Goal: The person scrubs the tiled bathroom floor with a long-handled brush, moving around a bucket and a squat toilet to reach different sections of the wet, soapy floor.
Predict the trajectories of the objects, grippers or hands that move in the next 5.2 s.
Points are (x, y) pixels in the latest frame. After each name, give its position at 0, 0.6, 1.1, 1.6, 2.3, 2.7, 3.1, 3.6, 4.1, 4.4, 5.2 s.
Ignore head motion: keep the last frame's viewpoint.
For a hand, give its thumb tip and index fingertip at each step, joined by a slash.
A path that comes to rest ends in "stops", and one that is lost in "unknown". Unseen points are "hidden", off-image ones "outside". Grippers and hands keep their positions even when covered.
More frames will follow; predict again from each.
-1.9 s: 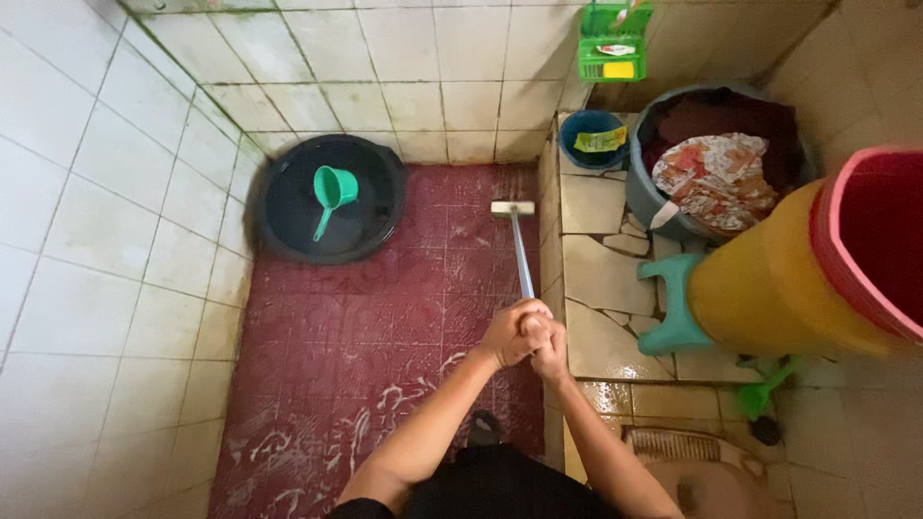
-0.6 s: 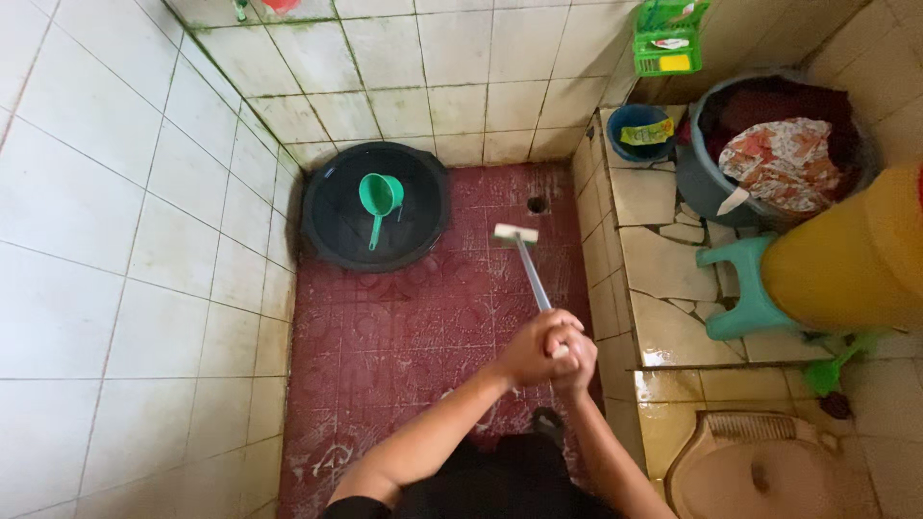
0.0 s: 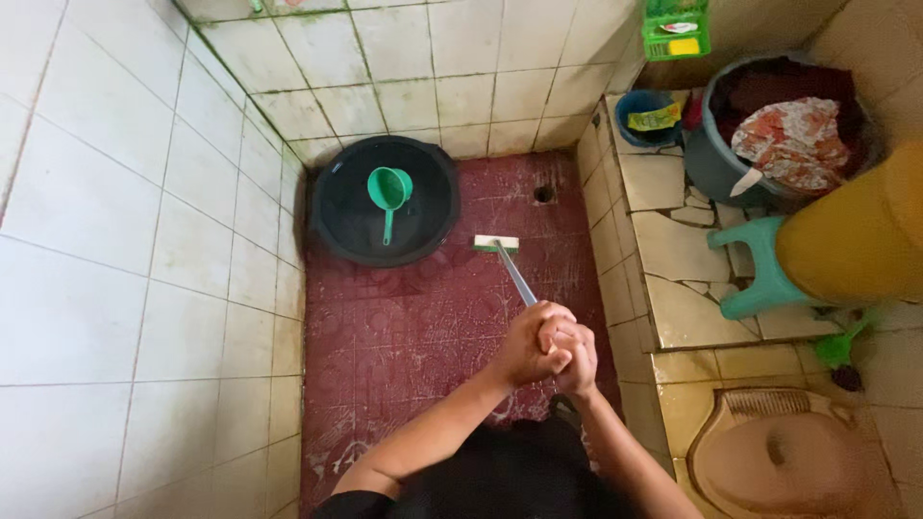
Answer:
long-handled scrub brush: (519, 281) (480, 262) (468, 219) (469, 188) (482, 149) (494, 149) (503, 140) (512, 132) (489, 167) (471, 214) (453, 305)
left hand: (564, 360)/(565, 331) (526, 329)/(526, 310) (496, 276)/(502, 260) (499, 240)/(504, 222) (506, 199)/(513, 192) (523, 201)/(530, 196) (524, 182)/(535, 183) (537, 173)/(545, 172) (515, 221)/(522, 210) (488, 279)/(500, 257) (482, 379)/(499, 358)
right hand: (564, 336)/(550, 345) (518, 310)/(507, 323) (496, 270)/(489, 281) (501, 241)/(493, 251) (506, 203)/(503, 219) (524, 204)/(517, 218) (524, 188)/(517, 204) (534, 183)/(529, 196) (511, 222)/(506, 237) (487, 275)/(489, 286) (500, 358)/(493, 374)

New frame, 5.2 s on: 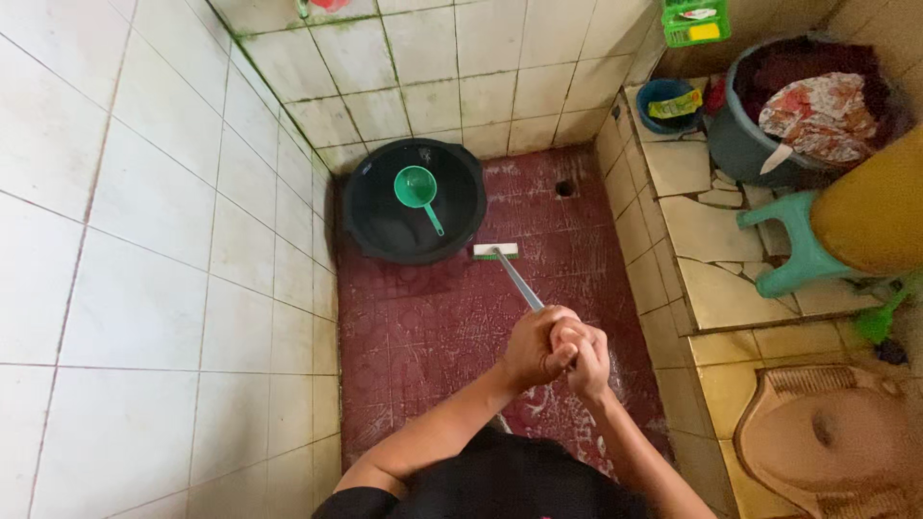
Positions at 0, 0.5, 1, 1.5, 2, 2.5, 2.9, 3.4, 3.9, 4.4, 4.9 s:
long-handled scrub brush: (524, 288) (542, 317) (563, 352) (613, 441) (571, 457) (507, 424) (460, 429) (418, 484) (379, 506) (355, 458) (322, 435)
left hand: (568, 352)/(573, 336) (578, 396)/(580, 377) (598, 440)/(596, 403) outside/(664, 501) outside outside/(549, 499) outside/(502, 502) outside outside outside/(408, 511) (365, 513)/(382, 472)
right hand: (572, 338)/(564, 354) (568, 368)/(562, 381) (582, 404)/(576, 419) (652, 496)/(631, 498) (626, 513)/outside (538, 487)/(532, 496) (499, 481)/(492, 497) outside outside (401, 497)/(405, 513) (375, 477)/(381, 488)

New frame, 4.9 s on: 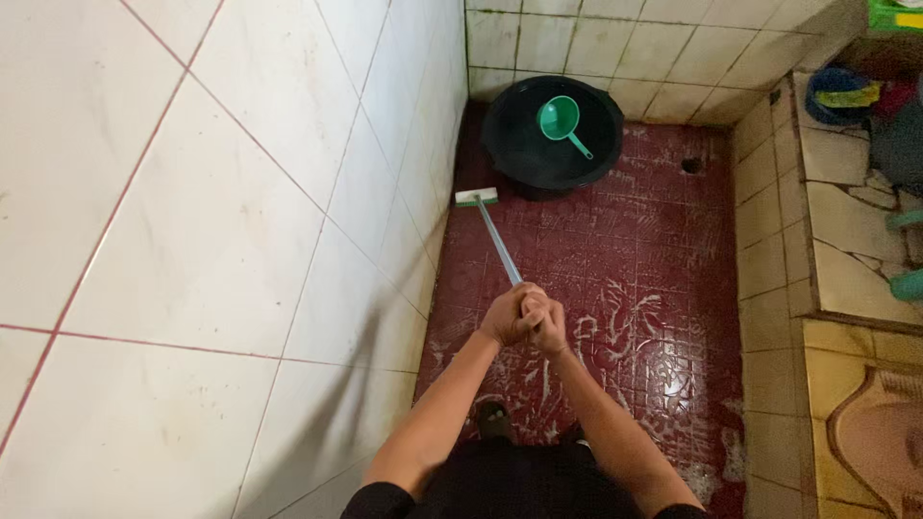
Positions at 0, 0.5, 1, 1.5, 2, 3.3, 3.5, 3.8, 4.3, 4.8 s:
long-handled scrub brush: (502, 251) (467, 226) (455, 172) (446, 113) (445, 122) (442, 204) (436, 218) (441, 206) (442, 231) (438, 247)
left hand: (545, 310)/(543, 300) (494, 278)/(505, 276) (487, 217)/(496, 206) (466, 132)/(476, 135) (450, 148)/(469, 157) (453, 239)/(466, 256) (449, 240)/(468, 257) (448, 237)/(460, 256) (459, 260)/(469, 279) (471, 267)/(487, 270)
right hand: (535, 303)/(533, 318) (494, 272)/(495, 292) (487, 217)/(482, 235) (468, 141)/(470, 162) (460, 168)/(455, 183) (465, 258)/(458, 272) (471, 267)/(460, 280) (460, 257)/(448, 260) (476, 287)/(465, 293) (479, 299)/(463, 293)

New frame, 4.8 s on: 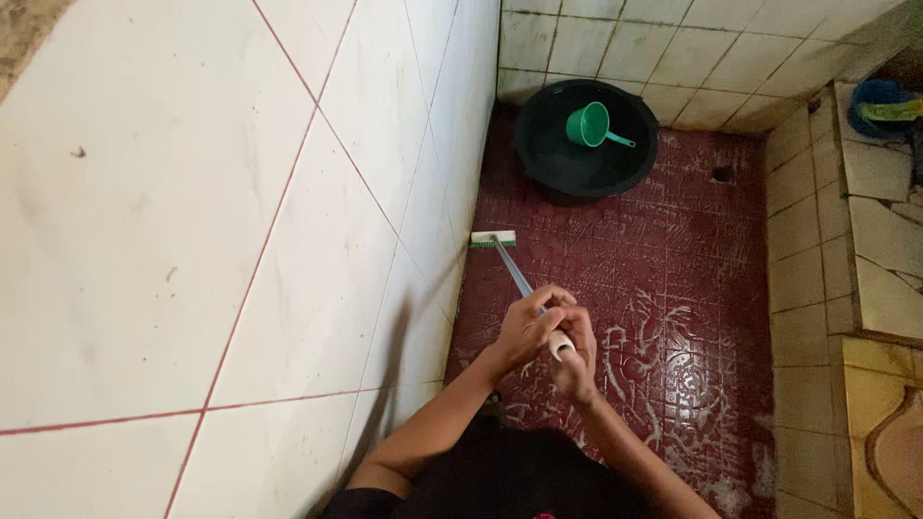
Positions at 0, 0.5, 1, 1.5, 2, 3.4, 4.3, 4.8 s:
long-handled scrub brush: (521, 283) (526, 261) (537, 276) (549, 304) (578, 337) (565, 266) (564, 272) (589, 287)
left hand: (560, 307)/(569, 306) (539, 294)/(555, 310) (561, 318)/(567, 332) (575, 349)/(584, 359) (603, 373)/(615, 390) (589, 299)/(594, 322) (603, 326)/(594, 327) (619, 339)/(609, 352)
right hand: (567, 340)/(549, 333) (546, 310)/(536, 315) (562, 338)/(551, 335) (578, 367)/(568, 369) (611, 397)/(595, 396) (585, 319)/(575, 325) (581, 330)/(573, 338) (593, 343)/(584, 342)

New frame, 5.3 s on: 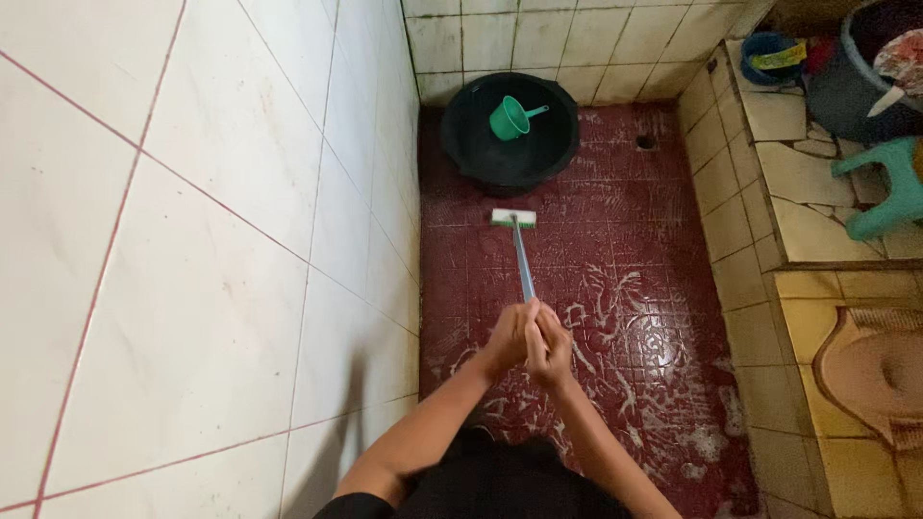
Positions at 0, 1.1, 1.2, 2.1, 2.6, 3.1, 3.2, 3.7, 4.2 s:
long-handled scrub brush: (524, 268) (601, 308) (611, 324) (632, 353) (660, 376) (663, 331) (674, 345) (672, 268) (661, 248)
left hand: (538, 297)/(549, 333) (619, 356)/(623, 374) (631, 365)/(634, 392) (671, 381)/(652, 370) (694, 401)/(687, 419) (679, 368)/(676, 386) (702, 384)/(696, 398) (676, 309)/(675, 322) (696, 310)/(693, 309)
right hand: (534, 319)/(522, 318) (617, 376)/(608, 378) (632, 391)/(619, 388) (664, 406)/(645, 401) (694, 432)/(681, 437) (675, 386)/(666, 395) (695, 398)/(687, 388) (677, 314)/(676, 306) (659, 290)/(651, 300)

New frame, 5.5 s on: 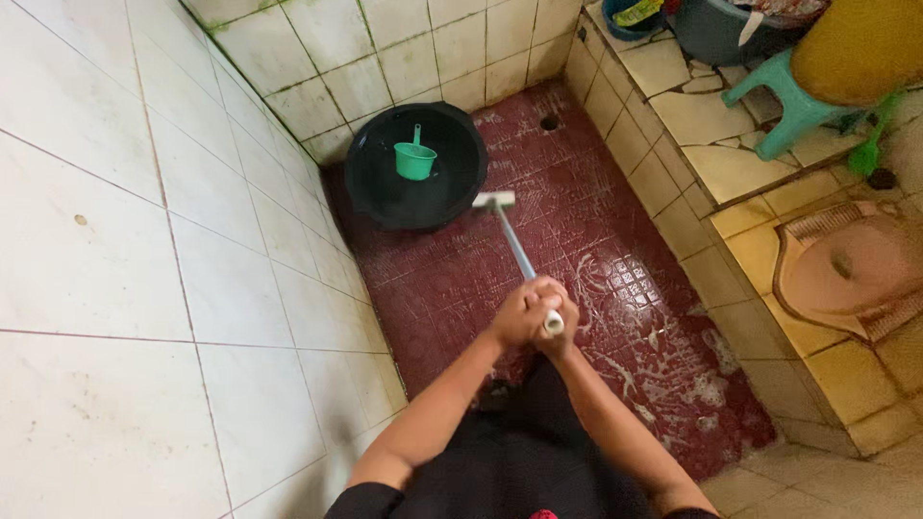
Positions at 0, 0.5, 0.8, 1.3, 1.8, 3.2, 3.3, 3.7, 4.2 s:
long-handled scrub brush: (522, 258) (530, 249) (526, 191) (544, 136) (587, 123) (595, 108) (589, 110) (597, 139) (591, 147)
left hand: (555, 298)/(561, 299) (575, 295)/(579, 291) (560, 230)/(566, 227) (583, 171)/(587, 172) (639, 138)/(640, 147) (607, 151)/(609, 160) (596, 150)/(599, 162) (595, 163)/(601, 181) (592, 184)/(597, 205)
right hand: (531, 294)/(533, 300) (548, 297)/(550, 297) (537, 235)/(541, 234) (561, 190)/(561, 182) (608, 160)/(610, 163) (581, 155)/(585, 155) (573, 162)/(576, 159) (575, 177)/(575, 179) (577, 195)/(578, 197)

